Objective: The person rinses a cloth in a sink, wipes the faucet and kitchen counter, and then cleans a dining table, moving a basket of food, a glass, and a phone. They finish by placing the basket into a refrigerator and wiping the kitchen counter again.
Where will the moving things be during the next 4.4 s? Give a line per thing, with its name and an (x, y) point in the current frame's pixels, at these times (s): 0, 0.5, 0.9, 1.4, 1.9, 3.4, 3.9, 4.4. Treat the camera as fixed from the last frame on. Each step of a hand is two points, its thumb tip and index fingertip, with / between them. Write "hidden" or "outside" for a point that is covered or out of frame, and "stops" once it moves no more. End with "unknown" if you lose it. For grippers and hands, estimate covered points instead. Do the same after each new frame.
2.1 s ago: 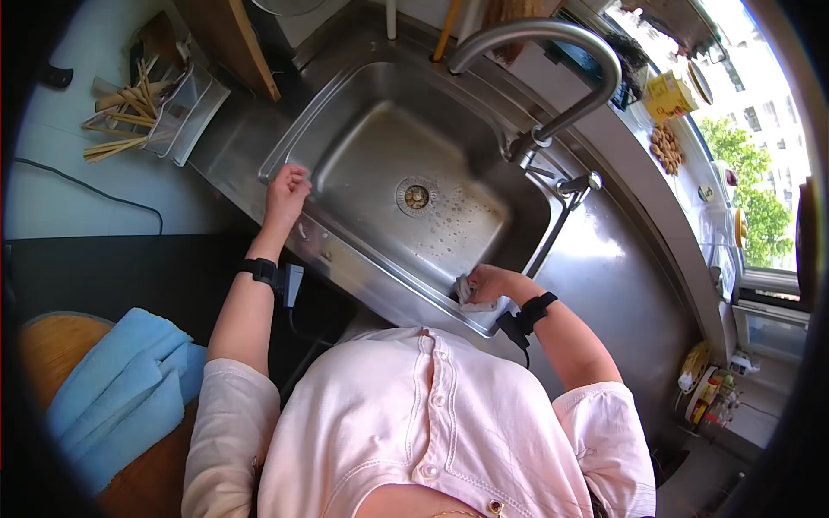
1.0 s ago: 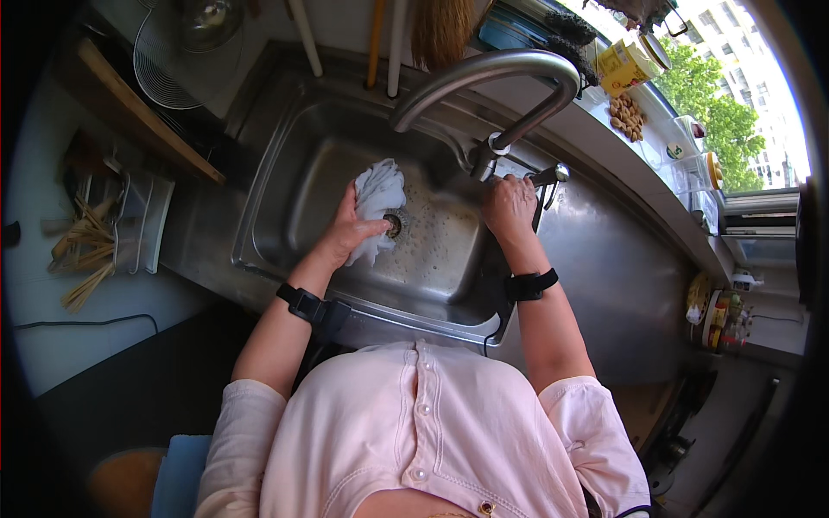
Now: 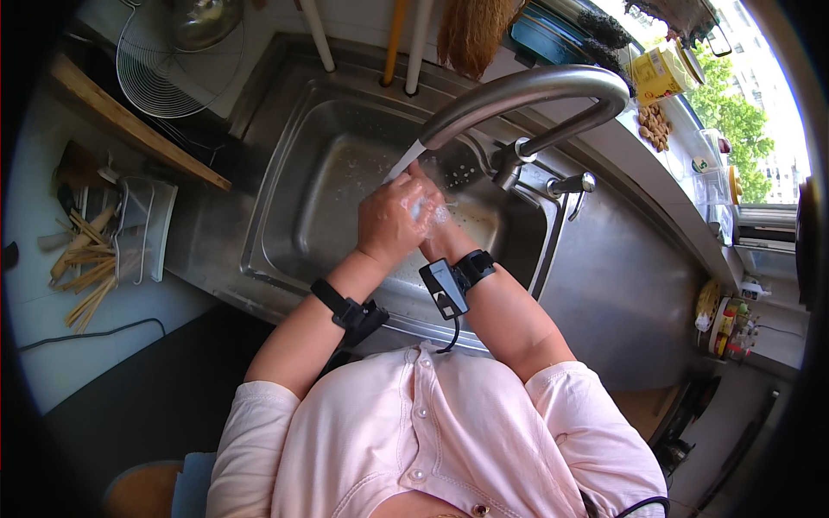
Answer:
white cleaning cloth: (422, 210) (404, 212) (407, 197) (398, 202) (398, 203) (408, 200) (321, 111) (270, 246)
left hand: (430, 199)/(420, 190) (402, 180)/(390, 183) (387, 222)/(391, 203) (411, 178)/(396, 168) (411, 169)/(403, 178) (405, 181)/(393, 172) (320, 138)/(330, 131) (272, 270)/(274, 250)
right hand: (408, 168)/(393, 176) (410, 163)/(389, 179) (457, 140)/(431, 146) (406, 173)/(392, 177) (402, 182)/(385, 181) (422, 167)/(398, 165) (448, 206)/(432, 206) (465, 240)/(447, 236)

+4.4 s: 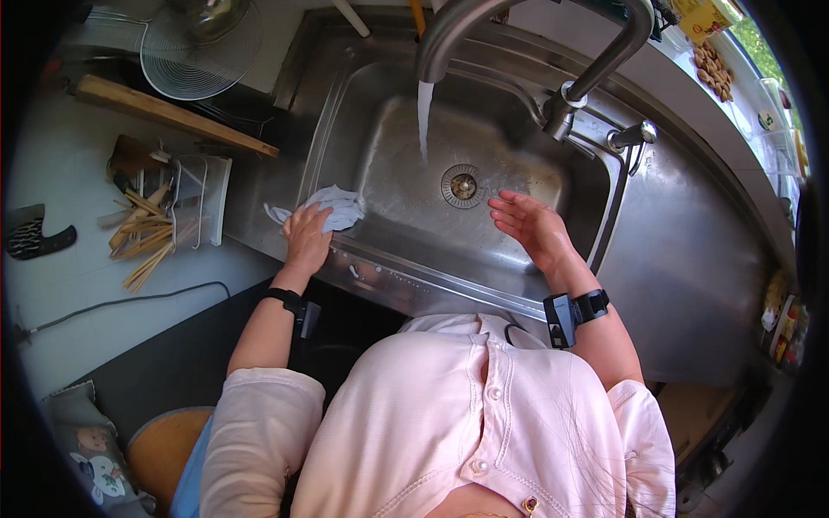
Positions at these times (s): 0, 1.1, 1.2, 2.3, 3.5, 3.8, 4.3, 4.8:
white cleaning cloth: (326, 208) (364, 228) (359, 223) (483, 144) (425, 159) (430, 147) (449, 168) (430, 152)
left hand: (329, 232)/(331, 212) (338, 239)/(349, 225) (332, 238)/(342, 223) (485, 163)/(484, 150) (404, 118)/(429, 135) (419, 123)/(425, 118) (431, 167)/(465, 141) (429, 163)/(426, 154)
right hand: (520, 198)/(502, 194) (579, 240)/(563, 233) (580, 240)/(564, 233) (495, 111)/(466, 125) (454, 166)/(444, 120) (434, 160)/(421, 147) (422, 174)/(420, 164) (438, 149)/(434, 141)

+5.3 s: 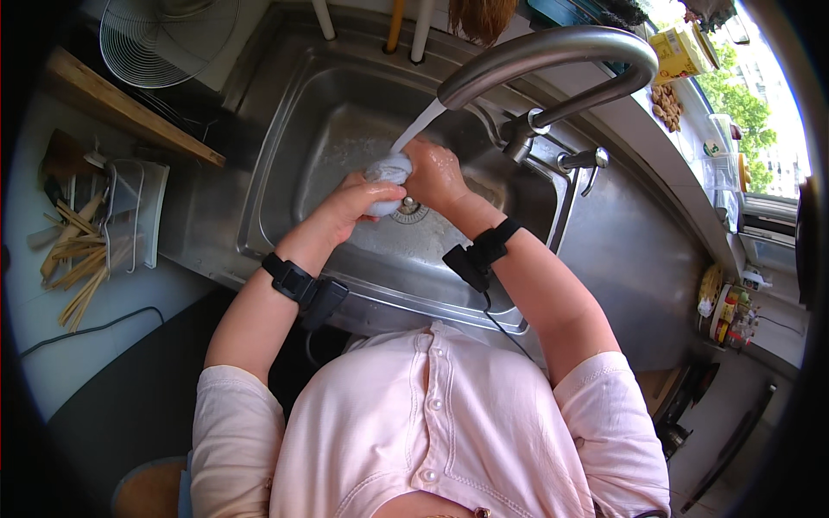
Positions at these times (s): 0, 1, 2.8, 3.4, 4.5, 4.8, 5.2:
white cleaning cloth: (387, 181) (428, 221) (539, 198) (528, 95) (505, 68) (559, 79) (537, 75)
left hand: (400, 196)/(397, 186) (407, 223)/(424, 208) (309, 238)/(313, 225) (309, 246)/(312, 239) (304, 251)/(308, 245) stops
right hand: (400, 177)/(397, 157) (409, 256)/(404, 242) (553, 224)/(546, 201) (552, 100)/(530, 84) (536, 68)/(512, 54) (582, 101)/(567, 86) (574, 95)/(557, 79)

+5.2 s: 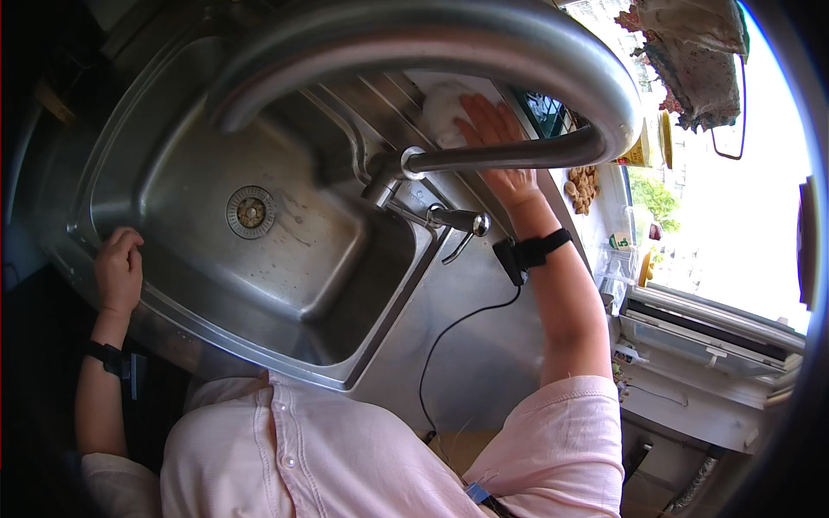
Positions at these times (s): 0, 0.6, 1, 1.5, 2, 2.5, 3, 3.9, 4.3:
white cleaning cloth: (447, 111) (446, 242) (427, 172) (401, 253) (324, 173) (341, 171) (340, 331) (257, 356) (179, 299)
left hand: (131, 246)/(136, 240) (136, 239)/(140, 235) (136, 238)/(140, 234) (134, 237)/(139, 233) (136, 237)/(141, 235) (135, 237)/(141, 235) (135, 231)/(139, 228) (276, 350)/(280, 320) (200, 317)/(195, 301)
right hand: (481, 147)/(469, 123) (432, 270)/(447, 242) (408, 206)/(425, 181) (402, 282)/(405, 264) (340, 215)/(337, 182) (354, 199)/(357, 178) (352, 348)/(356, 334) (271, 378)/(261, 357) (362, 355)/(356, 342)

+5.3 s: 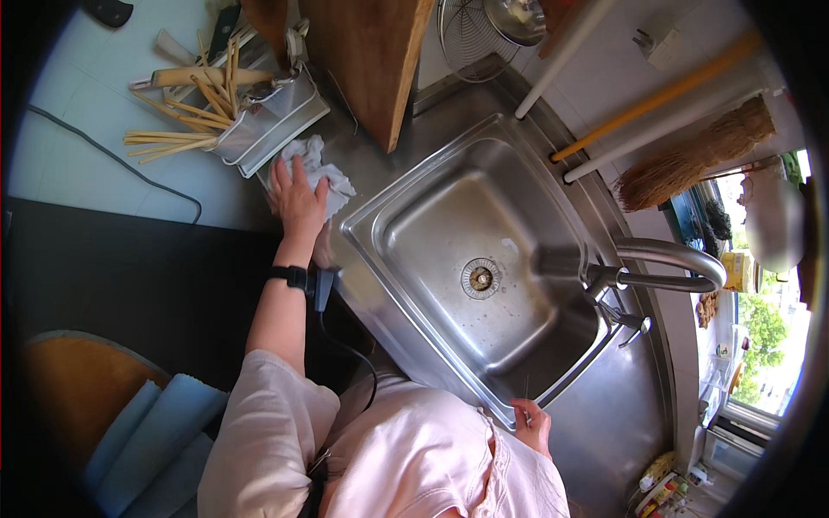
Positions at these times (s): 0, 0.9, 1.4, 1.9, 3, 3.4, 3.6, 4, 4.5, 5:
white cleaning cloth: (315, 177) (348, 141) (347, 129) (345, 117) (374, 162) (432, 119) (440, 133) (476, 110) (488, 107) (532, 153)
wooden cutting board: (367, 62) (367, 62) (395, 51) (392, 49) (374, 49) (369, 28) (382, 2) (389, 48) stops
left hand: (327, 179)/(302, 154) (346, 125)/(334, 102) unknown
right hand: (519, 407)/(516, 404) (467, 288)/(471, 247) (387, 95)/(410, 70) (389, 91)/(405, 84) (392, 90)/(409, 83) (381, 98)/(406, 70) (375, 108)/(398, 76) (438, 155)/(463, 109) (523, 267)/(525, 243) (539, 279)/(537, 263)

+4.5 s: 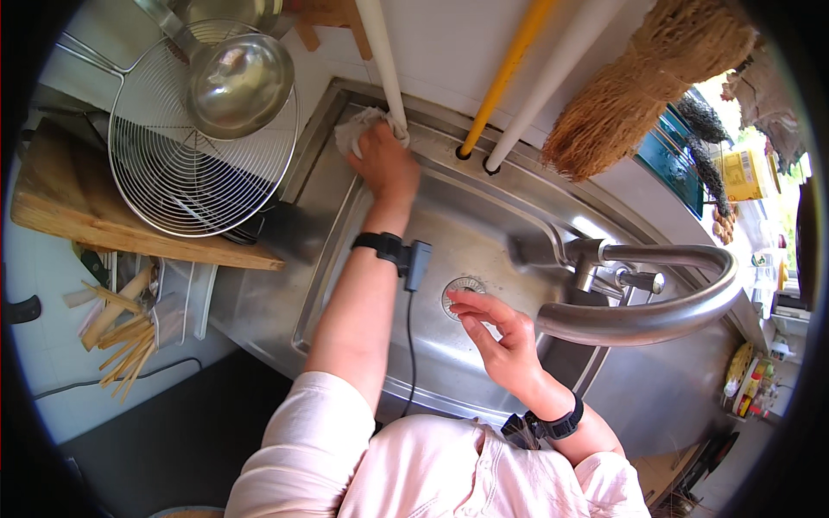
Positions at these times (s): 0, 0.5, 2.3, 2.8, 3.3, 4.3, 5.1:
white cleaning cloth: (364, 132) (438, 152) (254, 320) (243, 259) (256, 270) (499, 345) (475, 296)
left hand: (406, 149)/(390, 123) (447, 191)/(454, 169) (265, 337)/(247, 319) (231, 258)/(224, 255) (264, 268)/(242, 251) (489, 331)/(506, 329) (449, 273)/(482, 263)
right hand: (465, 323)/(456, 295) (492, 324)/(482, 308) (494, 348)/(483, 342) (449, 356)/(437, 351) (449, 358)/(436, 350) (594, 376)/(595, 365) (521, 254)/(492, 250)

